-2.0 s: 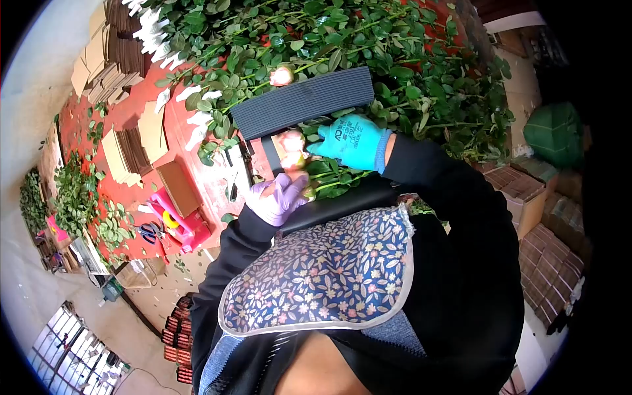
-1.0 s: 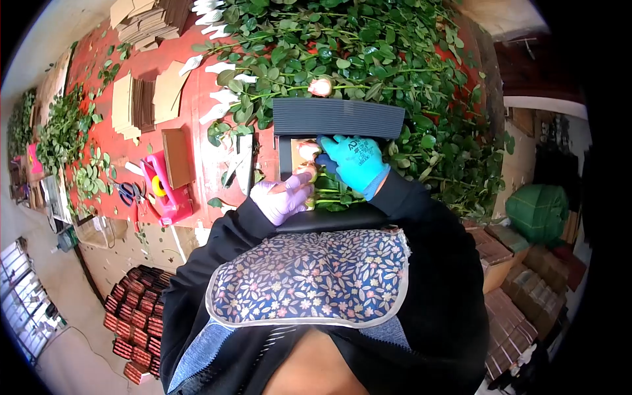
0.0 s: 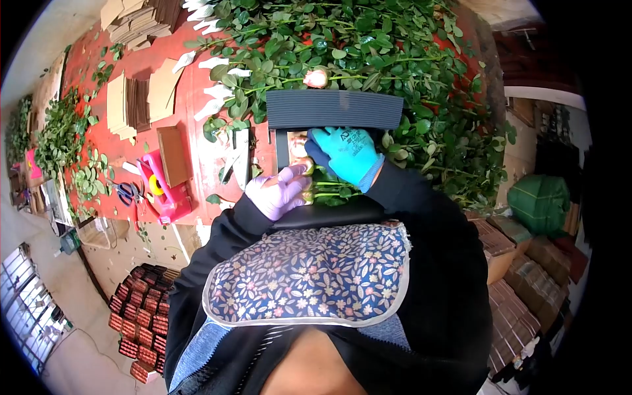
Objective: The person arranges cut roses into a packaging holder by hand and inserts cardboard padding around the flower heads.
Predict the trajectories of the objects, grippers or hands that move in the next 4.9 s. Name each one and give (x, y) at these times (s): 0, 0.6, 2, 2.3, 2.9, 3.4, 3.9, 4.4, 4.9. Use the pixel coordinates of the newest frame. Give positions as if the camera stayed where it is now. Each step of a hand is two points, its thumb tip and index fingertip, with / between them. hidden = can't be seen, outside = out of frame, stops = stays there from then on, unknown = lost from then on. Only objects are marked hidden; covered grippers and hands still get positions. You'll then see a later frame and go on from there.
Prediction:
pink rose: (299, 146) (298, 155) hidden hidden hidden hidden (311, 131) (311, 131) hidden
pink rose: (316, 78) (316, 78) (423, 54) (293, 144) (297, 133) (296, 134) (305, 115) (312, 113) (315, 118)
left hand: (299, 202)/(305, 182) (282, 185)/(287, 174) (304, 191)/(304, 158) (296, 180)/(299, 170) (304, 183)/(303, 147) (298, 174)/(305, 148) (249, 156)/(256, 143) (306, 129)/(315, 122) (312, 137)/(317, 129)
right hand: (312, 152)/(318, 143) (316, 160)/(310, 140) (410, 77)/(417, 69) (331, 153)/(313, 133) (335, 143)/(318, 124) (329, 148)/(315, 129) (336, 124)/(322, 109) (337, 128)/(330, 115) (336, 148)/(336, 147)

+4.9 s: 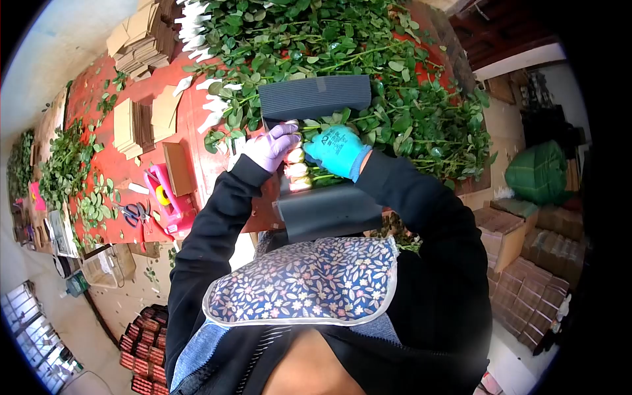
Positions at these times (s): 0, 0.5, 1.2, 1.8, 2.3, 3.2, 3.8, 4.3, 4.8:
black corrugated wrapping sheet: (322, 166) (322, 166) (322, 166) (297, 149) (318, 154) (321, 163) stops
brown cardboard padding piece: hidden hidden hidden hidden hidden (140, 129) (142, 125) (164, 144) (303, 171)
left hand: (293, 148)/(296, 139) (297, 162)/(299, 142) (292, 160)/(296, 141) (267, 144)/(270, 129) (299, 185)/(306, 169) (173, 137)/(171, 128) (139, 128)/(130, 120) (160, 155)/(160, 144) (301, 170)/(293, 173)
right hand: (318, 154)/(318, 154) (321, 176)/(325, 173) (391, 220)/(379, 200) (346, 122)/(338, 112) (364, 114)/(360, 101) (296, 174)/(278, 150) (303, 186)/(285, 163) (308, 175)/(289, 160) (334, 177)/(321, 161)

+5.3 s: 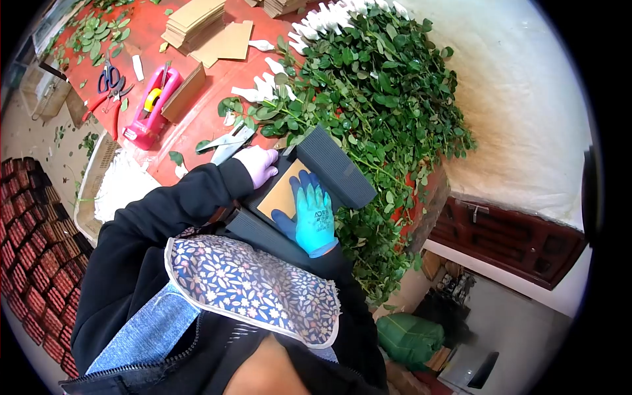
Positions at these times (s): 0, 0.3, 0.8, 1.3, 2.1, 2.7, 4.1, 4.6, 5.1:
brown cardboard padding piece: (283, 192) (282, 191) (297, 201) stops
rose with white net sleeve: hidden hidden hidden hidden hidden hidden (418, 119) (447, 120) (315, 260)
rose with white net sleeve: hidden hidden hidden hidden hidden hidden (378, 149) (366, 165) (366, 165)
left hand: (276, 170)/(270, 163) (276, 171)/(272, 164) (277, 205)/(292, 179) (272, 223)/(290, 183) (266, 227)/(281, 185) (266, 230)/(276, 189) (272, 225)/(288, 196) (284, 207)/(293, 188) (277, 206)/(298, 198)
right hand: (277, 213)/(296, 178) (278, 212)/(294, 178) (281, 220)/(300, 185) (323, 219)/(331, 192) (371, 158)/(381, 148) (347, 126)/(350, 115) (426, 137)/(442, 115) (450, 179)/(458, 159) (341, 284)/(345, 273)

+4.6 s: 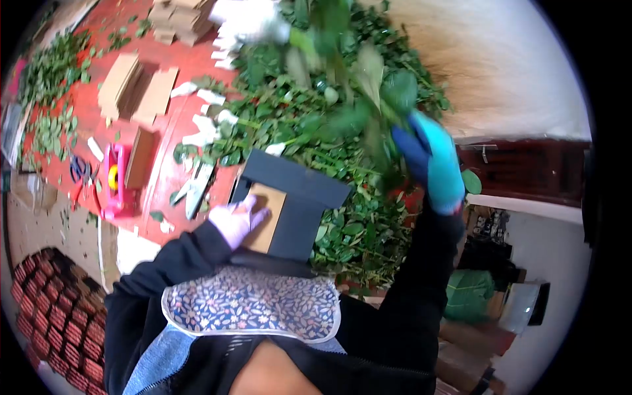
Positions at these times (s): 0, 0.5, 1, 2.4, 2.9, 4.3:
rose with white net sleeve: (360, 84) (302, 259) (294, 260) stops
rose with white net sleeve: hidden hidden hidden (428, 60) (343, 37) hidden
left hand: (256, 222)/(259, 202) (249, 222)/(266, 209) (246, 241)/(262, 209) (248, 244)/(264, 210) (248, 243)/(267, 210) (244, 239)/(263, 210)
right hand: (397, 142)/(398, 118) (337, 274)/(337, 263) (362, 234)/(360, 217) (446, 95)/(450, 83) (344, 65)/(362, 52) (347, 129)/(335, 115)

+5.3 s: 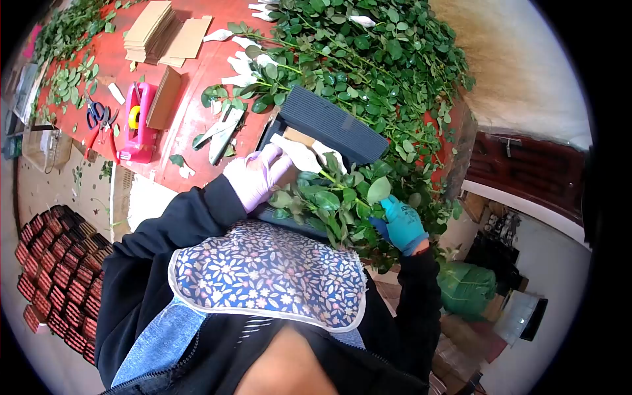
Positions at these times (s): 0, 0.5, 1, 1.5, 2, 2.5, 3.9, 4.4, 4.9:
pair of roses with white net sleeves: (355, 193) (370, 193) (505, 246) (505, 272) (499, 285) (452, 205) (491, 236) (426, 219) (336, 166)
left hand: (270, 184)/(292, 155) (279, 186)/(294, 177) (273, 186)/(293, 178) (268, 182)/(290, 175) (242, 170)/(262, 164) (234, 168)/(253, 162) (231, 173)/(265, 170) (238, 177)/(266, 168) (243, 186)/(266, 170)
right hand: (375, 221)/(375, 197) (387, 214)/(391, 193) (526, 241)/(520, 233) (530, 281)/(528, 277) (516, 299)/(523, 297) (440, 222)/(450, 193) (469, 236)/(480, 233) (443, 234)/(446, 209) (364, 188)/(354, 163)

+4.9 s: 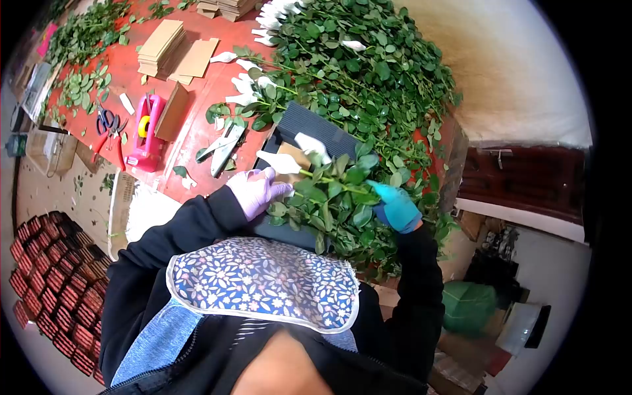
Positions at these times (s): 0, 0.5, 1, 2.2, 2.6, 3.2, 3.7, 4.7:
pair of roses with white net sleeves: (351, 183) (334, 193) (337, 191) (349, 205) stops
rose with white net sleeve: (354, 45) (354, 45) (354, 45) (354, 45) (364, 46) (321, 87) (295, 60) (295, 60)
left hand: (266, 200)/(289, 186) (270, 190)/(278, 178) (262, 199)/(285, 182) (289, 210)/(307, 195) (290, 209)/(309, 192) (288, 210)/(310, 193) (296, 200)/(305, 187) (294, 213)/(311, 195)
right hand: (373, 203)/(364, 181) (349, 218)/(344, 199) (368, 212)/(368, 197) (412, 206)/(407, 194) (386, 55)/(380, 44) (351, 81)/(351, 74) (384, 2)/outside (449, 41)/(447, 19)

